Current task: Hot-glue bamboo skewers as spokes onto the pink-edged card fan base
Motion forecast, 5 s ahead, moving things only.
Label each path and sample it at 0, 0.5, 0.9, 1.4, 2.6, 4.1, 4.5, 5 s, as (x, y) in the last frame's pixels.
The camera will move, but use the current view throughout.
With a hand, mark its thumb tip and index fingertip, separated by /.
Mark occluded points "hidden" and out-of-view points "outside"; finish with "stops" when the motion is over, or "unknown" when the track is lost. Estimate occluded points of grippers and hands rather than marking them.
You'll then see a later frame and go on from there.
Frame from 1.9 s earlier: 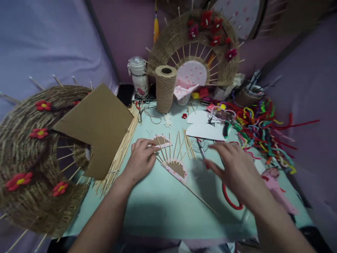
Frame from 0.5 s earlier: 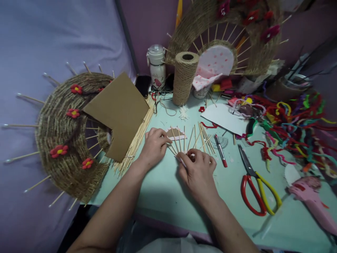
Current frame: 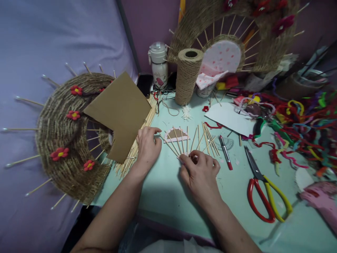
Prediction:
left hand: (155, 138)/(161, 132) (170, 147)/(178, 149) (173, 149)/(181, 156) (174, 150)/(182, 156) (174, 151)/(181, 156) (165, 143)/(174, 146) (166, 144)/(174, 146) (174, 150)/(181, 154)
right hand: (185, 164)/(181, 159) (190, 165)/(188, 166) (190, 168)/(187, 169) (191, 168)/(188, 170) stops

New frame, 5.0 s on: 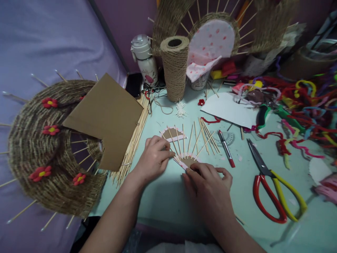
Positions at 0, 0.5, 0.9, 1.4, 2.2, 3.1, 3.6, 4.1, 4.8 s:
pink-edged card fan base with skewer spokes: (187, 162) (185, 159) (183, 159) (183, 158) (184, 158) (184, 159) (184, 158) (191, 174) (190, 168)
left hand: (169, 152)/(177, 156) (170, 152)/(176, 156) (167, 151)/(174, 155) (167, 151)/(175, 153) (167, 150)/(174, 151) (166, 151)/(175, 152) (166, 151)/(174, 152) (163, 147)/(173, 144) (171, 180)/(165, 165)
right hand: (189, 170)/(185, 174) (182, 171)/(180, 162) (180, 172)/(178, 161) (179, 171)/(178, 161) (178, 170)/(179, 161) (178, 170)/(179, 161) (178, 169)/(179, 161) (203, 178)/(211, 180) (196, 179)/(204, 171)

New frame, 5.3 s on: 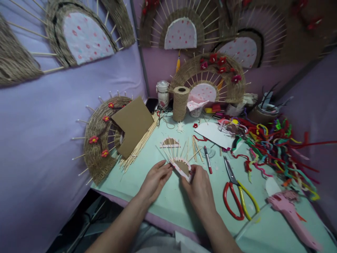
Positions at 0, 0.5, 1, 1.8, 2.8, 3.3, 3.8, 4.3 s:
left hand: (171, 169)/(168, 161) (174, 157)/(177, 156) (177, 163)/(178, 160) (178, 168)/(179, 162) (176, 168)/(180, 166) (175, 169)/(179, 164) (174, 166)/(175, 165) (175, 165)/(176, 163)

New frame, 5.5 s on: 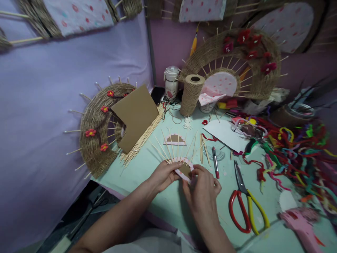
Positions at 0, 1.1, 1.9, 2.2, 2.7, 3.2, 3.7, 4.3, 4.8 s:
pink-edged card fan base with skewer spokes: (184, 169) (179, 167) (177, 169) (179, 169) (186, 166) (184, 165) (172, 170) (172, 171) (175, 171)
small pink-edged card semicircle: (174, 140) (174, 140) (174, 140) (174, 140) (174, 140) (167, 143) (160, 147) stops
left hand: (184, 163)/(187, 161) (173, 171)/(177, 167) (170, 191)/(176, 183) (171, 197)/(177, 190) (172, 184)/(175, 183) unknown
right hand: (189, 178)/(190, 172) (188, 178)/(187, 170) (189, 177)/(185, 170) (191, 177)/(187, 169) (192, 176)/(195, 169) (190, 176)/(192, 170) (182, 181)/(180, 175) (183, 177)/(181, 174) (198, 183)/(197, 176)

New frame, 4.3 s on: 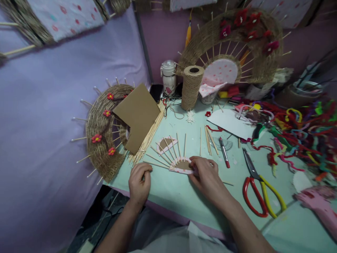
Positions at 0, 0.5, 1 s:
left hand: (146, 170)/(152, 171) (158, 169)/(165, 169) (185, 186)/(196, 183)
right hand: (194, 171)/(191, 168) (210, 174)/(208, 168) (223, 182)/(225, 182)

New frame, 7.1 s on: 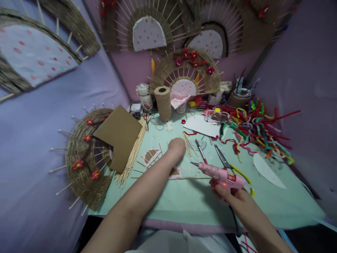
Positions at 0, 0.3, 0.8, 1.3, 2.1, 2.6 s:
pink hot glue gun: (223, 176) (225, 178) (224, 185) (210, 188) (200, 188) (200, 187)
bamboo skewer: (178, 144) (178, 143) (177, 140) (163, 142) (145, 136) (147, 136)
left hand: (180, 149)/(181, 147) (178, 141)/(178, 141) (177, 145)/(177, 141) (166, 143)/(163, 142) (150, 140)/(148, 140) (153, 140)/(150, 140)
right hand: (215, 184)/(210, 188) (217, 185)/(211, 187) (213, 190)/(210, 191) (201, 193)/(201, 199) (193, 190)/(194, 189) (193, 188)/(194, 187)

